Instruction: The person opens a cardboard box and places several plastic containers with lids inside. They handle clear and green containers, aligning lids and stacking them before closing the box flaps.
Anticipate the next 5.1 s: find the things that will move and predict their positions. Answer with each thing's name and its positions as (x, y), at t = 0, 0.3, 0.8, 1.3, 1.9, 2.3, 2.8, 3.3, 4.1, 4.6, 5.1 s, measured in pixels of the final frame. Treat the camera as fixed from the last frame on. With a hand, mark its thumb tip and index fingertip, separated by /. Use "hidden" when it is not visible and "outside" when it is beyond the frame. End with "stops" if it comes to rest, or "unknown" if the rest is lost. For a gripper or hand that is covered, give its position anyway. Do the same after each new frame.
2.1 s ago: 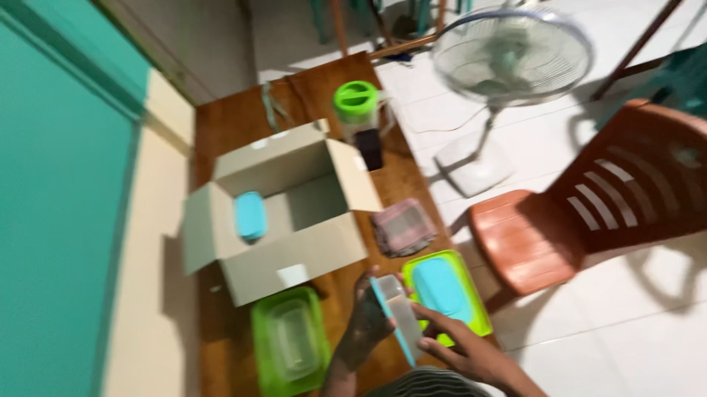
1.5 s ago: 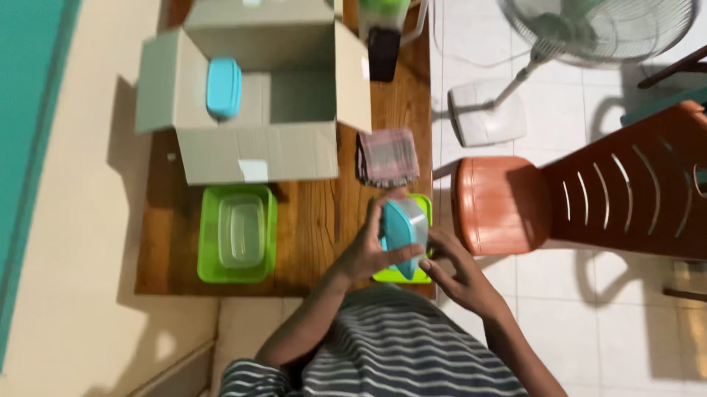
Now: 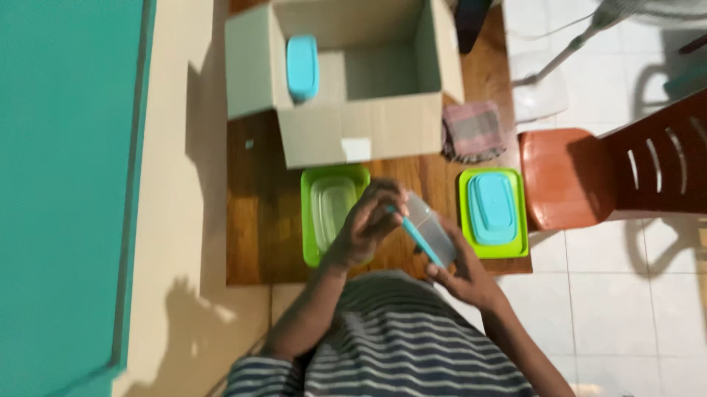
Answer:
small clear container closed with a blue lid: (425, 232) (455, 232) (541, 262) (573, 254) (528, 218) (445, 239) (400, 247) (430, 242) (528, 221) (515, 210) (490, 206)
left hand: (401, 220)/(405, 211) (414, 207)/(420, 194) (505, 246)/(508, 227) (525, 240)/(517, 231) (451, 219)/(442, 202) (393, 234)/(388, 225) (371, 237)/(371, 220) (409, 240)/(411, 213) (464, 222)/(463, 200) (458, 212)/(450, 189) (470, 221)/(463, 193)
right hand: (428, 267)/(435, 219) (448, 264)/(455, 220) (505, 246)/(504, 219) (539, 235)/(525, 220) (532, 210)/(516, 197) (457, 233)/(447, 221) (431, 247)/(429, 224) (438, 248)/(453, 220) (520, 224)/(532, 193) (526, 210)/(517, 187) (508, 210)/(493, 192)

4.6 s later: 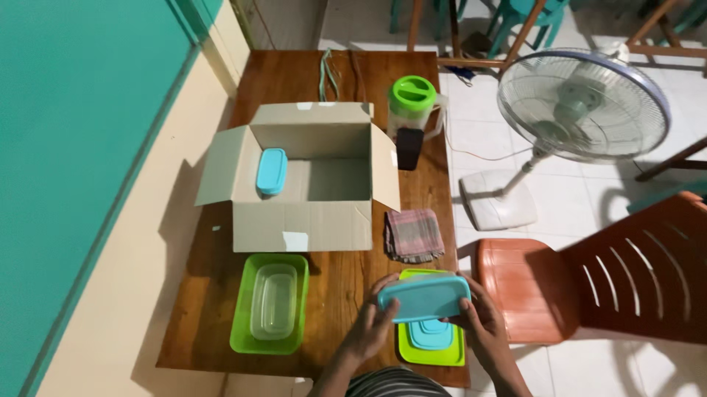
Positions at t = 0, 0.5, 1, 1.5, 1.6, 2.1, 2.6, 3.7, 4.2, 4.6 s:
small clear container closed with a blue lid: (424, 298) (394, 293) (322, 319) (262, 304) (263, 297) (298, 293) (318, 254) (282, 163) (260, 191) (260, 191)
left hand: (395, 299)/(395, 276) (399, 308)/(398, 280) (347, 325)/(346, 287) (286, 302)/(293, 276) (282, 301)/(294, 275) (327, 290)/(336, 280) (354, 286)/(320, 244) (287, 176)/(274, 154) (344, 307)/(352, 291) (340, 329)/(366, 280)
right hand: (464, 297)/(459, 275) (444, 297)/(434, 279) (386, 321)/(390, 287) (335, 310)/(347, 267) (334, 307)/(342, 272) (344, 318)/(357, 295) (349, 308)/(362, 273) (379, 292)/(380, 279) (320, 333)/(323, 295) (341, 336)/(373, 293)

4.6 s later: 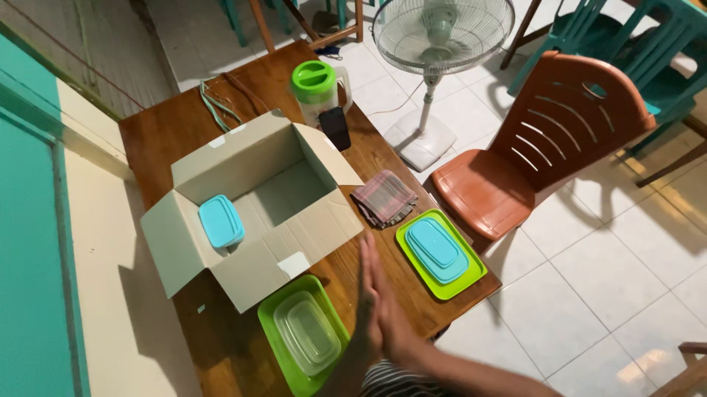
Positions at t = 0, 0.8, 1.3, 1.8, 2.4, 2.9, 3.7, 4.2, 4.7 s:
small clear plastic container: (307, 332) (307, 332) (307, 332) (308, 331) (296, 331) (405, 205) (377, 276) (326, 307) (303, 303)
left hand: (368, 294)/(362, 244) (321, 326)/(313, 312) (340, 353)/(335, 336) (337, 360)/(334, 350) (299, 350)/(297, 339) (379, 265)/(391, 249) (359, 270)/(330, 251) (345, 303)/(292, 279) (317, 299)/(330, 294)
right hand: (372, 299)/(375, 251) (401, 330)/(390, 307) (397, 320)/(387, 299) (413, 301)/(401, 283) (406, 273)/(393, 267) (427, 195)/(388, 189) (403, 310)/(386, 258) (364, 325)/(354, 285) (341, 329)/(347, 265)

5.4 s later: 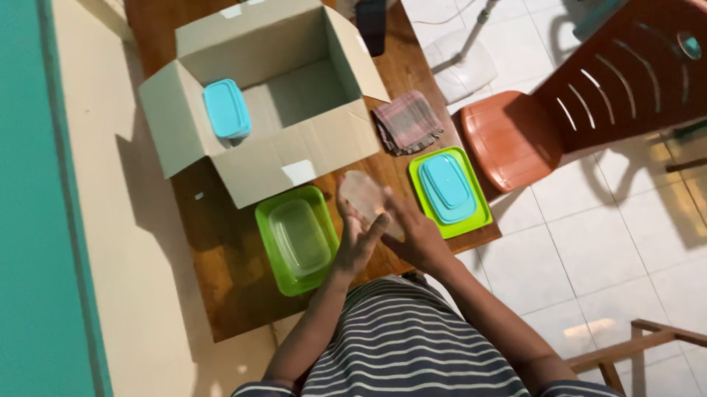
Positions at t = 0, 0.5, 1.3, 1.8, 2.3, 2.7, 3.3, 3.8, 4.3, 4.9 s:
small clear plastic container: (370, 204) (384, 204) (416, 200) (383, 218) (350, 234) (330, 224) (366, 221) (410, 207) (463, 185) (468, 175)
small blue plastic lid: (445, 183) (445, 183) (445, 183) (451, 184) (442, 186) (458, 185) (389, 221) (434, 202) (498, 172) (500, 157)
left hand: (379, 215)/(345, 178) (396, 203)/(368, 174) (390, 186)/(391, 168) (353, 205)/(355, 187) (322, 218)/(329, 199) (330, 216)/(315, 184) (387, 234)/(366, 188) (433, 220)/(411, 176) (492, 192)/(472, 153) (491, 173)/(466, 145)
right hand: (379, 241)/(388, 191) (452, 222)/(445, 206) (455, 201)/(450, 192) (440, 206)/(448, 176) (448, 203)/(450, 184) (464, 180)/(455, 175) (400, 234)/(391, 193) (431, 231)/(427, 185) (476, 209)/(470, 165) (480, 198)/(470, 152)

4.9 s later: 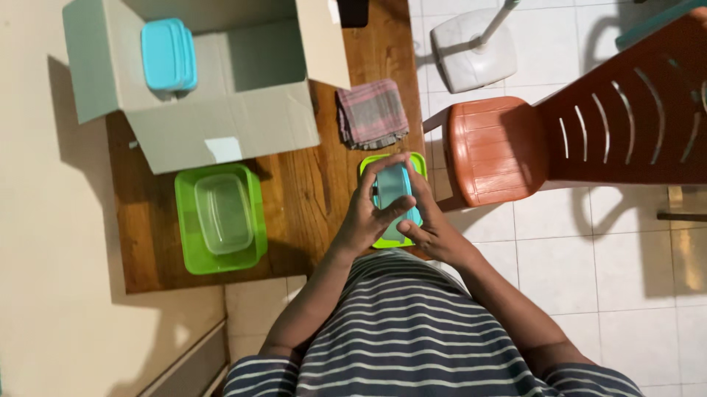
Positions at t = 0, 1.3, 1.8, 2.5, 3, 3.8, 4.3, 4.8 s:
small clear plastic container: (392, 196) (258, 214) (247, 209) (311, 195) (370, 182) (344, 158) (303, 189) (221, 186)
small blue plastic lid: (408, 196) (260, 203) (241, 195) (310, 182) (375, 169) (346, 146) (301, 178) (216, 183)
left hand: (410, 204)/(400, 161) (264, 213)/(262, 180) (214, 184)/(224, 157) (336, 220)/(325, 184) (392, 204)/(350, 155) (359, 180)/(298, 122) (289, 197)/(269, 158) (227, 193)/(234, 148)
right hand: (399, 225)/(410, 167) (277, 227)/(270, 192) (249, 249)/(255, 202) (322, 230)/(337, 186) (375, 203)/(386, 166) (368, 186)/(378, 147) (320, 211)/(335, 173) (255, 243)/(244, 225)

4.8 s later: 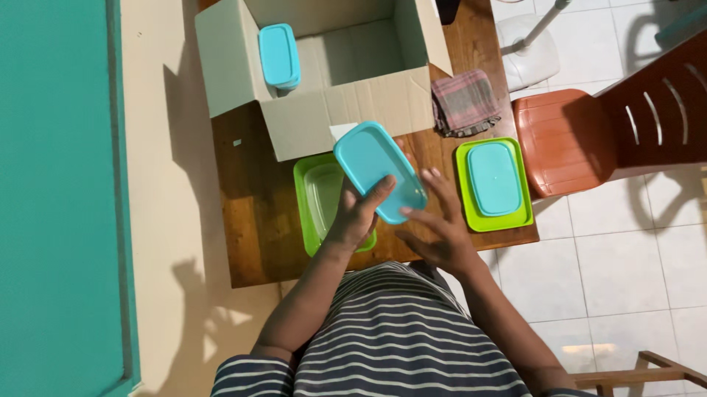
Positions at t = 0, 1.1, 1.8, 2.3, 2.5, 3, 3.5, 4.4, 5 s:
small clear plastic container: (379, 175) (467, 159) (461, 156) (443, 160) (416, 165) (388, 181) (389, 165) (285, 71) (280, 69)
small blue plastic lid: (379, 172) (467, 168) (466, 164) (447, 170) (425, 172) (389, 182) (389, 167) (285, 67) (280, 63)
left hand: (394, 180)/(385, 140) (440, 167)/(468, 145) (481, 154)/(458, 126) (442, 174)/(441, 145) (429, 173)/(432, 147) (381, 166)/(371, 144) (378, 188)/(378, 166) (287, 65)/(282, 61) (287, 81)/(277, 65)
right hand: (401, 231)/(405, 210) (492, 196)/(513, 149) (478, 180)/(468, 158) (465, 175)/(458, 137) (451, 184)/(444, 146) (411, 178)/(401, 150) (412, 169)/(402, 164) (429, 232)/(420, 213) (462, 207)/(454, 191)

